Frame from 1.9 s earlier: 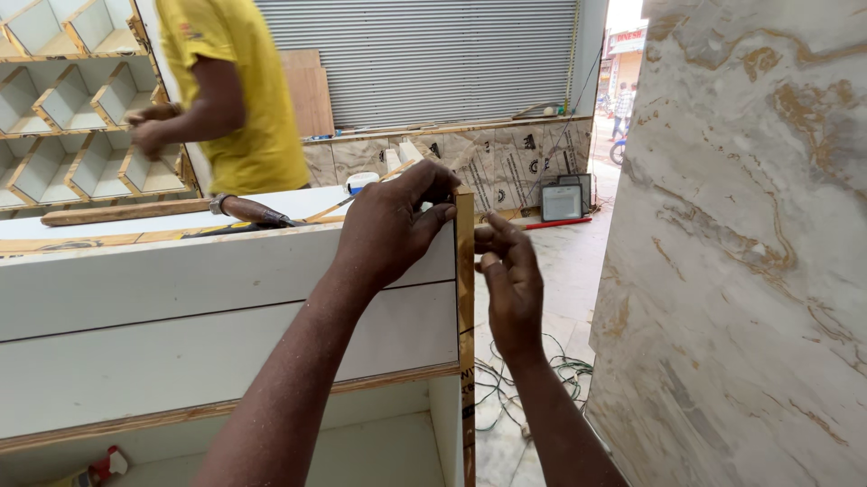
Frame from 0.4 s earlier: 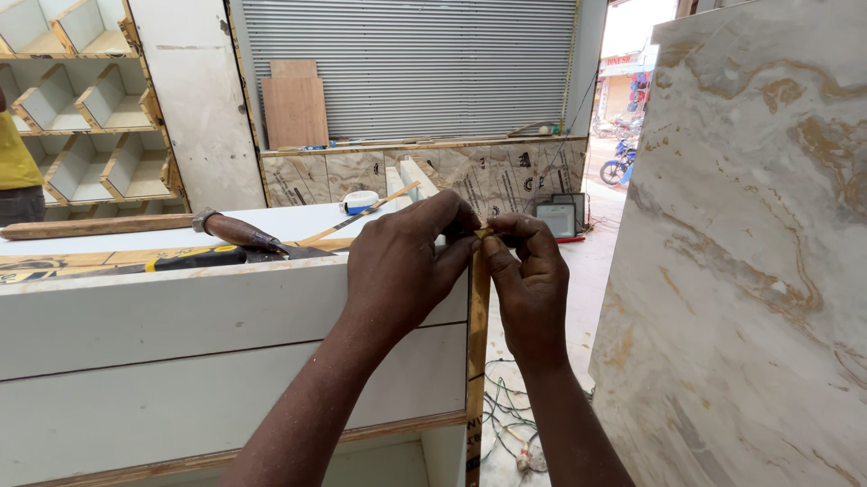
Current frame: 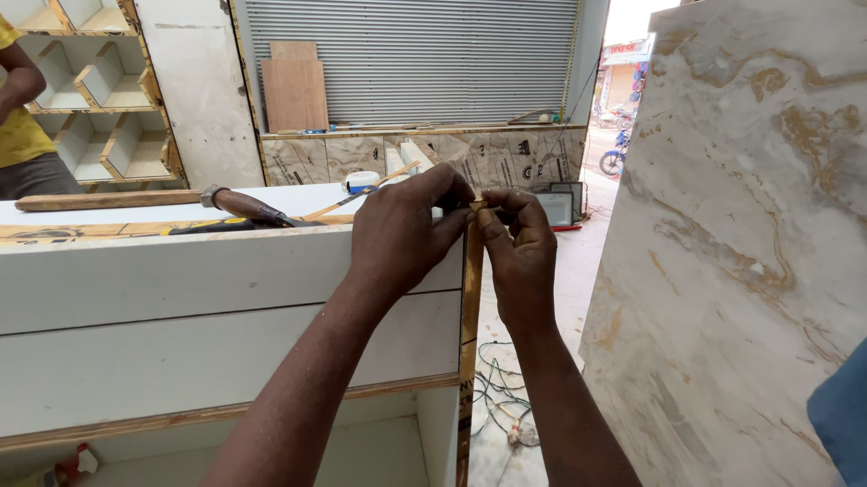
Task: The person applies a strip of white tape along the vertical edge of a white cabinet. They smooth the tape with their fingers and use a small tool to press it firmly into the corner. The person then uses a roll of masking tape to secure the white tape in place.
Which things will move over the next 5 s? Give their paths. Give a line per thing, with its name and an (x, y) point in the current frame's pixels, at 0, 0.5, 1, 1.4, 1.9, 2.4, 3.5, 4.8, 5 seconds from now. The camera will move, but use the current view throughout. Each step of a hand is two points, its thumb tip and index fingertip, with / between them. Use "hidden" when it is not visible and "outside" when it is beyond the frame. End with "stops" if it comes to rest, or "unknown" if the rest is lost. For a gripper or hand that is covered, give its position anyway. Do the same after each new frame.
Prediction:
left hand: (470, 212)/(458, 201) (476, 218)/(464, 199) (482, 218)/(466, 196) (481, 220)/(466, 197) (476, 225)/(463, 168) (480, 224)/(464, 176) (473, 218)/(463, 201) (489, 262)/(472, 207) (494, 262)/(474, 208)
right hand: (482, 215)/(486, 196) (483, 235)/(484, 223) (482, 238)/(484, 233) (480, 240)/(482, 234) (489, 201)/(497, 197) (514, 194)/(511, 195) (484, 241)/(485, 234) (480, 306)/(489, 281) (483, 310)/(490, 291)

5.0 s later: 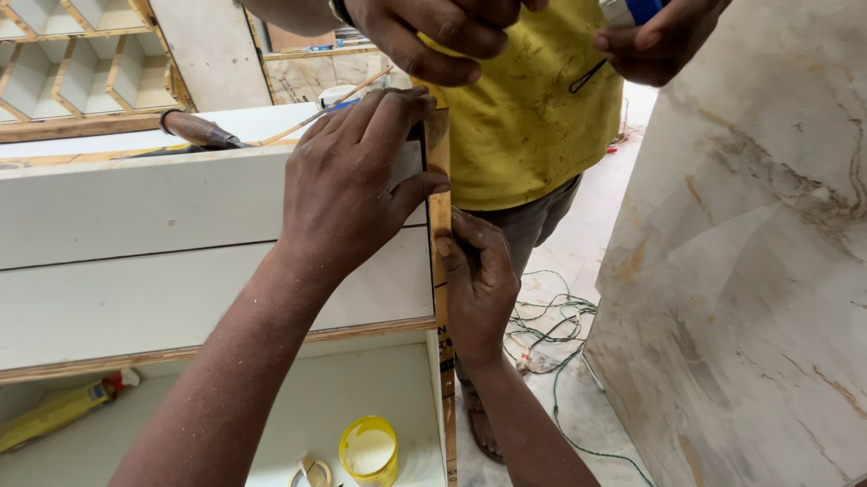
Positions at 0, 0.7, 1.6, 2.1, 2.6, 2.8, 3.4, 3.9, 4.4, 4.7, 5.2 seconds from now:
right hand: (443, 243)/(453, 220) (472, 283)/(463, 258) outside outside (393, 475)/(378, 458) (391, 480)/(379, 467) (387, 424)/(377, 402) (478, 151)/(477, 80) (469, 119)/(453, 61) (487, 128)/(440, 59) (487, 113)/(438, 43)

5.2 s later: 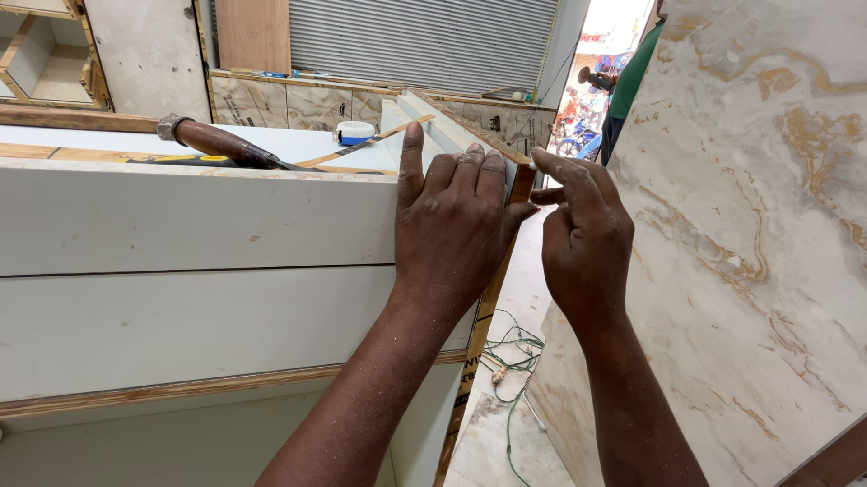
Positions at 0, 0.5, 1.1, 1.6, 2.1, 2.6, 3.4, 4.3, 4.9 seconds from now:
left hand: (536, 204)/(487, 165) (531, 208)/(486, 162) (527, 213)/(485, 161) (534, 211)/(484, 163) (534, 210)/(486, 163) (535, 209)/(487, 166) (538, 214)/(484, 164) (527, 216)/(487, 169) (527, 223)/(488, 166)
right hand: (567, 213)/(542, 157) (566, 232)/(545, 175) (562, 228)/(552, 163) (565, 228)/(550, 179) (563, 223)/(543, 172) (556, 218)/(534, 162) (570, 194)/(564, 119) (518, 191)/(594, 115) (573, 165)/(631, 114)

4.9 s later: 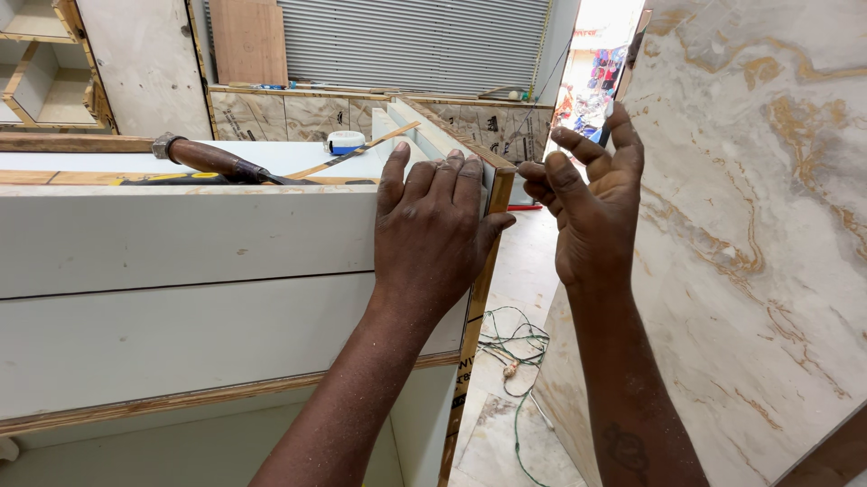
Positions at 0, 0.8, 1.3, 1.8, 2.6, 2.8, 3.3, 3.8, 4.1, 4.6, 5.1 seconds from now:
left hand: (510, 219)/(468, 165) (509, 220)/(467, 166) (510, 224)/(468, 165) (509, 225)/(467, 168) (502, 220)/(464, 169) (490, 209)/(464, 164) (468, 203)/(462, 164) (508, 224)/(464, 170) stops
right hand: (551, 161)/(607, 107) (504, 174)/(555, 98) (513, 171)/(554, 104) (510, 172)/(555, 106) (517, 230)/(578, 173) (497, 232)/(533, 178) (490, 235)/(530, 179) (550, 233)/(602, 174) (548, 218)/(582, 162) (540, 217)/(562, 166) (540, 219)/(565, 165)

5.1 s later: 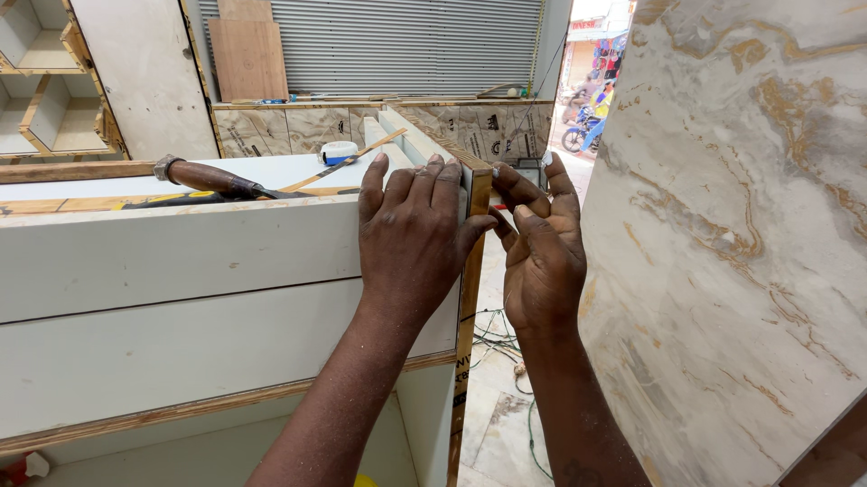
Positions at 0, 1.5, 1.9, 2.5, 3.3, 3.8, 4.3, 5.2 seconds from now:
right hand: (525, 212)/(548, 157) outside/(521, 462) outside outside outside outside outside outside

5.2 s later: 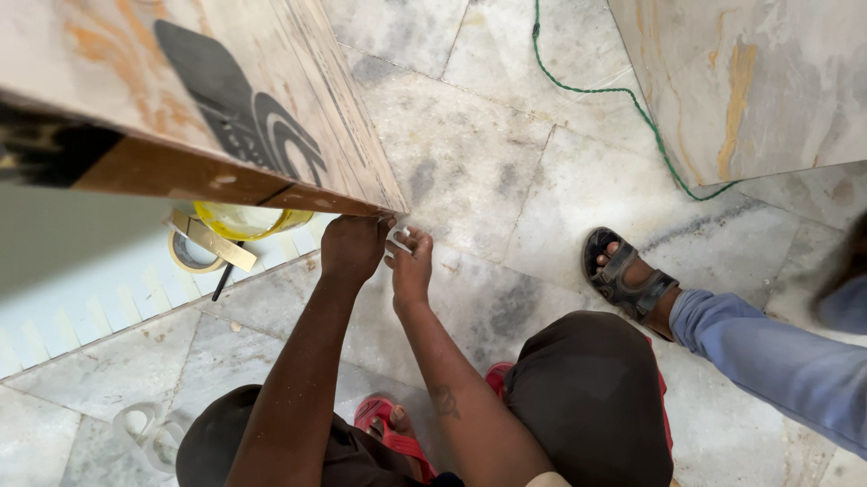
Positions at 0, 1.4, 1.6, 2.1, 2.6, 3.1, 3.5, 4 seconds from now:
yellow plastic tub of white glue: (251, 219) (251, 219) (251, 219) (251, 219) (229, 199) (223, 204) stops
left hand: (388, 220)/(378, 224) (379, 224)/(376, 217) (378, 224)/(377, 214) (321, 245)/(319, 239) (217, 233)/(216, 232) (207, 237)/(216, 237) stops
right hand: (398, 248)/(407, 228) (389, 244)/(398, 220) (397, 246)/(402, 227) (369, 273)/(357, 240) (303, 253)/(248, 213) (321, 263)/(276, 239) (304, 267)/(293, 242) (289, 284)/(269, 233)

